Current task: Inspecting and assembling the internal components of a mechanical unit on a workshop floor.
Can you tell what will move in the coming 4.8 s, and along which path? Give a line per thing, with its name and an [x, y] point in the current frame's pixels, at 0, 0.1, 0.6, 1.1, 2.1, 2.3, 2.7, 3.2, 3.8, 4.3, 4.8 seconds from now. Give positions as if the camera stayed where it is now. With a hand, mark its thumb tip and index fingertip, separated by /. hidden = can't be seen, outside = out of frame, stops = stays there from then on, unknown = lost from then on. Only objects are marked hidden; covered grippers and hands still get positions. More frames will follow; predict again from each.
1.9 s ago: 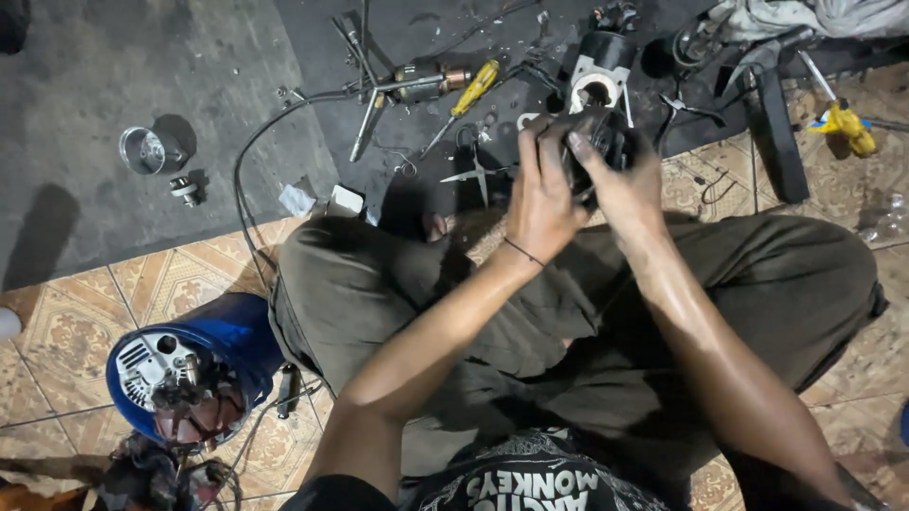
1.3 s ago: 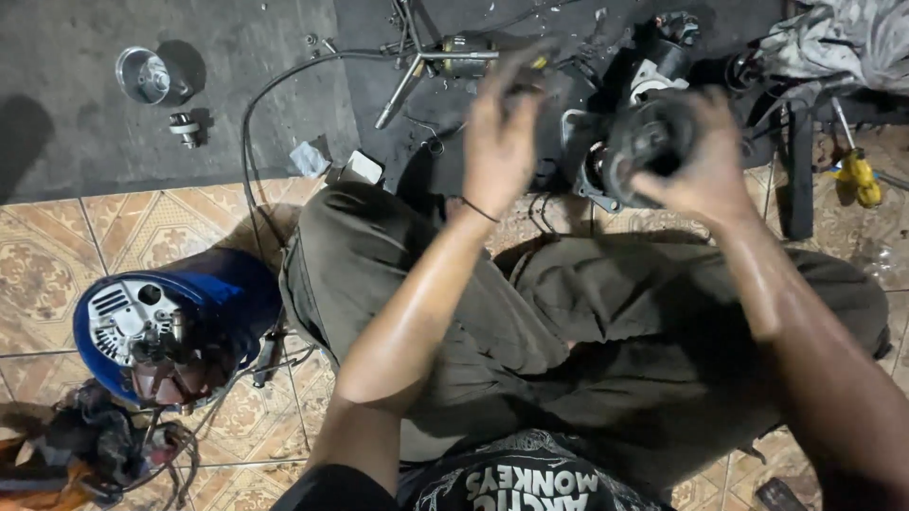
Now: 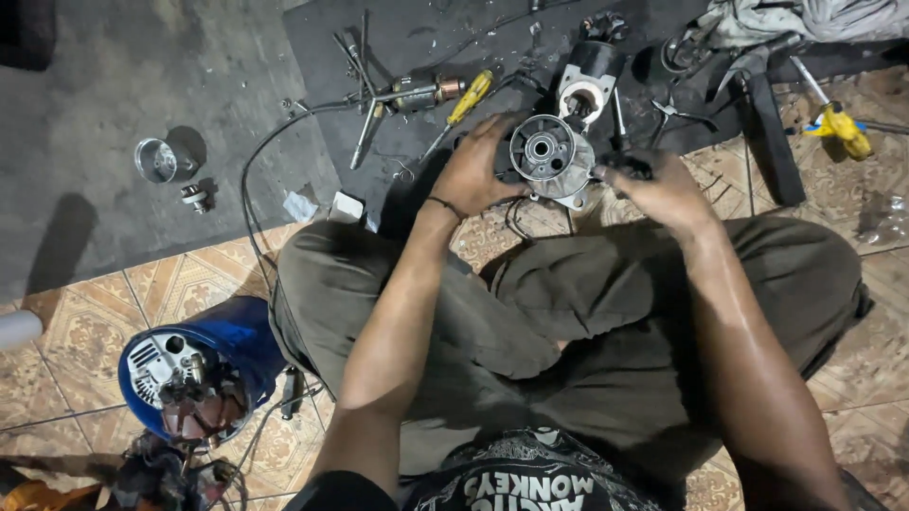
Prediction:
black round ring-shaped part: [631, 169] [631, 172] [632, 172] [627, 176] [638, 175] [634, 174] [630, 178] [629, 175] [627, 174] [625, 171] [602, 162]
left hand: [526, 198]/[520, 120] [531, 194]/[524, 122] [540, 196]/[532, 124] [540, 194]/[534, 124] [544, 195]/[536, 120] [549, 200]/[545, 112] [544, 207]/[545, 116] [551, 207]/[544, 117] [558, 212]/[553, 116] [555, 207]/[550, 116] [560, 204]/[544, 118]
right hand: [604, 171]/[615, 167] [600, 176]/[611, 178] [598, 177]/[606, 169] [599, 177]/[604, 171] [615, 174]/[610, 171] [610, 182]/[605, 175] [602, 188]/[605, 180] [606, 184]/[608, 183] [602, 178]/[606, 180] [596, 177]/[603, 176] [589, 169]/[589, 156]

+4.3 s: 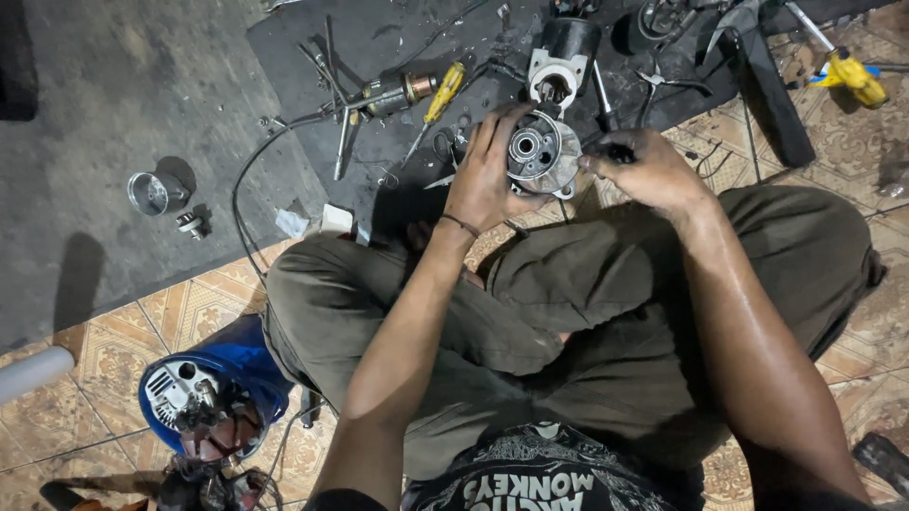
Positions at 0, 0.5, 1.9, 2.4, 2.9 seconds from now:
black round ring-shaped part: [618, 153] [595, 145] [689, 333] [825, 455] [701, 329]
right hand: [588, 164]/[596, 161] [581, 155]/[581, 140] [659, 340]/[650, 321] [759, 457]/[737, 415] [664, 340]/[649, 315]

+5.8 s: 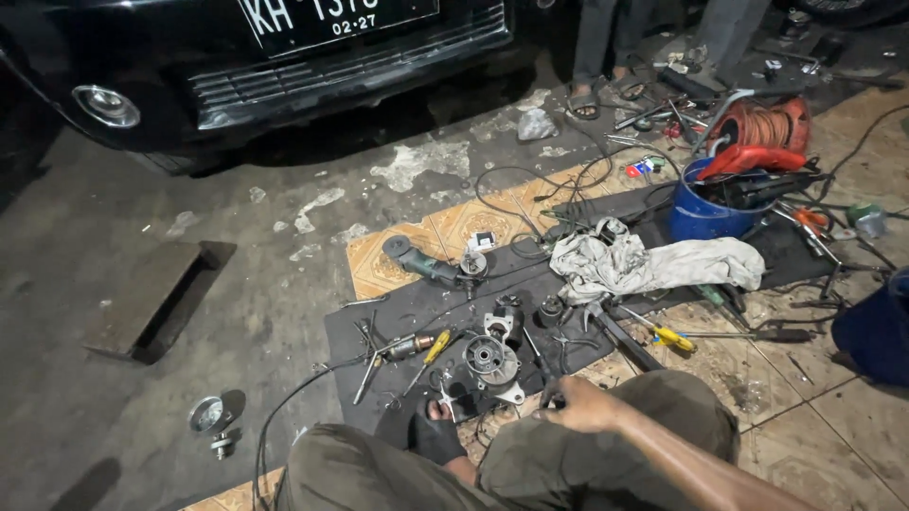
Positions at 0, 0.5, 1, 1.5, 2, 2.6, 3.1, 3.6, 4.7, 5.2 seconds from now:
black round ring-shaped part: [554, 400] [547, 397] [541, 386] [543, 365] [537, 374] [530, 440] [563, 405] [539, 374] [561, 383] [559, 383]
right hand: [544, 417]/[545, 413] [537, 416]/[539, 410] [534, 404]/[529, 398] [525, 375]/[539, 363] [524, 384]/[532, 374] [513, 457]/[510, 447] [539, 411]/[555, 395] [517, 371]/[530, 371] [546, 379]/[544, 380] [543, 380]/[540, 378]

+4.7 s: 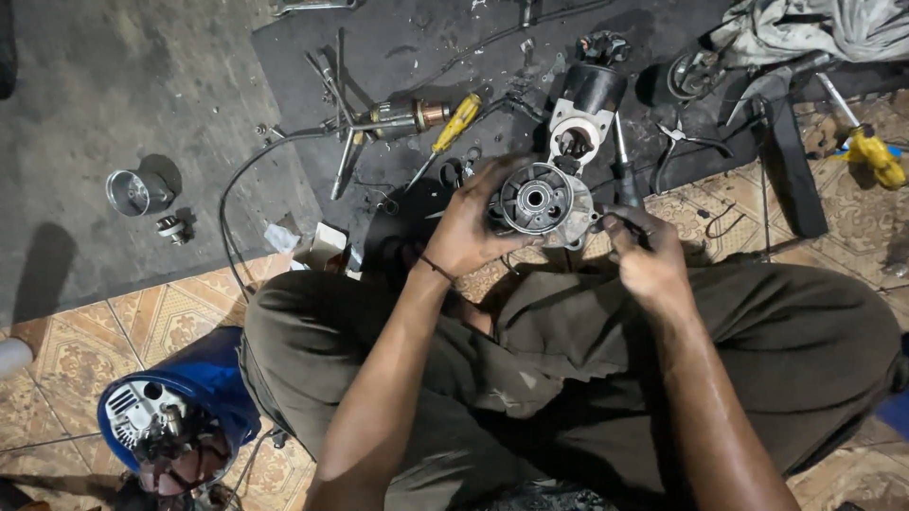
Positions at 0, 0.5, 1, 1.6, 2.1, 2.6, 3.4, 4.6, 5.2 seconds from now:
round silver starter housing cover: [544, 203] [544, 205] [544, 205] [549, 205] [563, 225] [569, 239] [546, 257] [518, 270] [519, 285]
black round ring-shaped part: [633, 230] [631, 232] [630, 233] [622, 231] [577, 231] hidden hidden [531, 294] [528, 313]
left hand: [543, 241]/[532, 164] [541, 244]/[535, 167] [538, 246]/[535, 167] [548, 245]/[545, 167] [574, 276]/[561, 201] [568, 292]/[580, 227] [527, 288]/[536, 234] [517, 252]/[517, 242] [517, 245]/[508, 235]
right hand: [613, 220]/[608, 217] [609, 223]/[604, 216] [607, 222]/[601, 217] [599, 219]/[603, 211] [572, 212]/[608, 203] [588, 243]/[581, 221] [550, 281]/[564, 234] [512, 326]/[540, 243] [516, 344]/[525, 252]

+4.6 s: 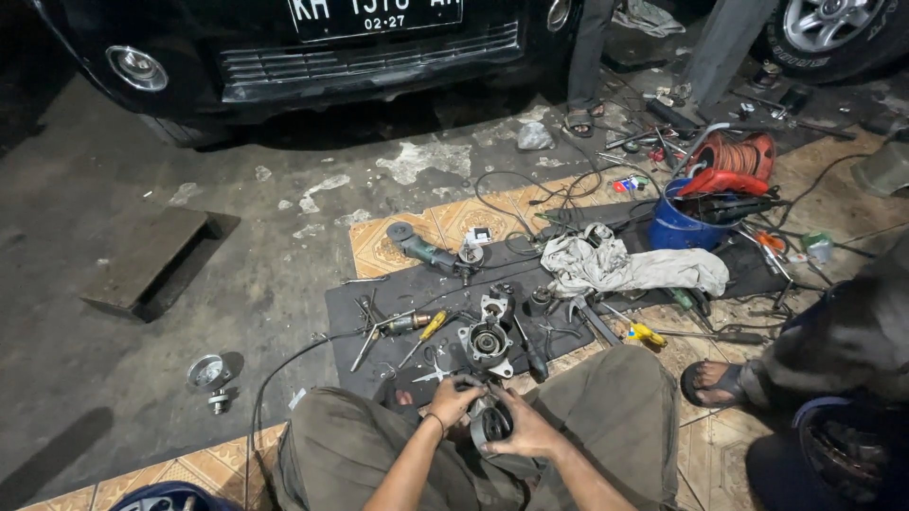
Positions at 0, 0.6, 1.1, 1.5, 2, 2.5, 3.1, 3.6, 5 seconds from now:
round silver starter housing cover: [486, 423] [487, 425] [488, 426] [487, 425] [487, 417] [491, 403] [494, 397] [496, 394] [503, 383]
small dark cylindrical gear part: [463, 385] [465, 383] [465, 384] [463, 382] [463, 380] hidden hidden hidden [483, 412]
left hand: [482, 391]/[480, 389] [481, 392]/[474, 390] [481, 393]/[472, 395] [478, 391]/[470, 389] [476, 388]/[470, 385] [487, 380]/[472, 372] [489, 388]/[479, 378] [470, 429]/[462, 410] [486, 427]/[481, 419]
right hand: [486, 450]/[496, 386] [491, 454]/[486, 381] [491, 453]/[486, 382] [492, 456]/[487, 382] [490, 455]/[491, 380] [481, 442]/[500, 374] [488, 424]/[509, 378] [484, 415]/[510, 380] [488, 400]/[526, 373]

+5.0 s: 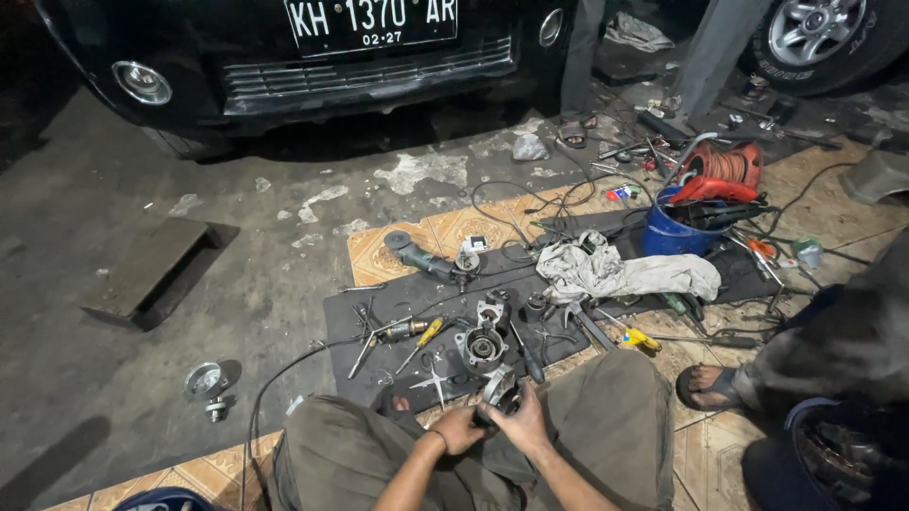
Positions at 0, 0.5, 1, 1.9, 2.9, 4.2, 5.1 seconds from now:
round silver starter housing cover: [498, 390] [499, 389] [498, 393] [512, 386] [487, 348] stops
black round ring-shaped part: hidden hidden hidden [524, 398] [495, 353] [539, 347] [601, 441]
small dark cylindrical gear part: [479, 420] [456, 408] [464, 414] [467, 423] [453, 339] [448, 342] [450, 409]
left hand: [482, 435]/[476, 427] [460, 420]/[464, 399] [465, 429]/[468, 410] [472, 434]/[465, 429] [461, 335]/[463, 335] [466, 333]/[463, 332] [449, 421]/[447, 411]
right hand: [483, 407]/[521, 380] [484, 406]/[511, 384] [481, 409]/[516, 384] [488, 405]/[521, 380] [489, 379]/[502, 337] [510, 353]/[527, 333] [578, 437]/[592, 435]

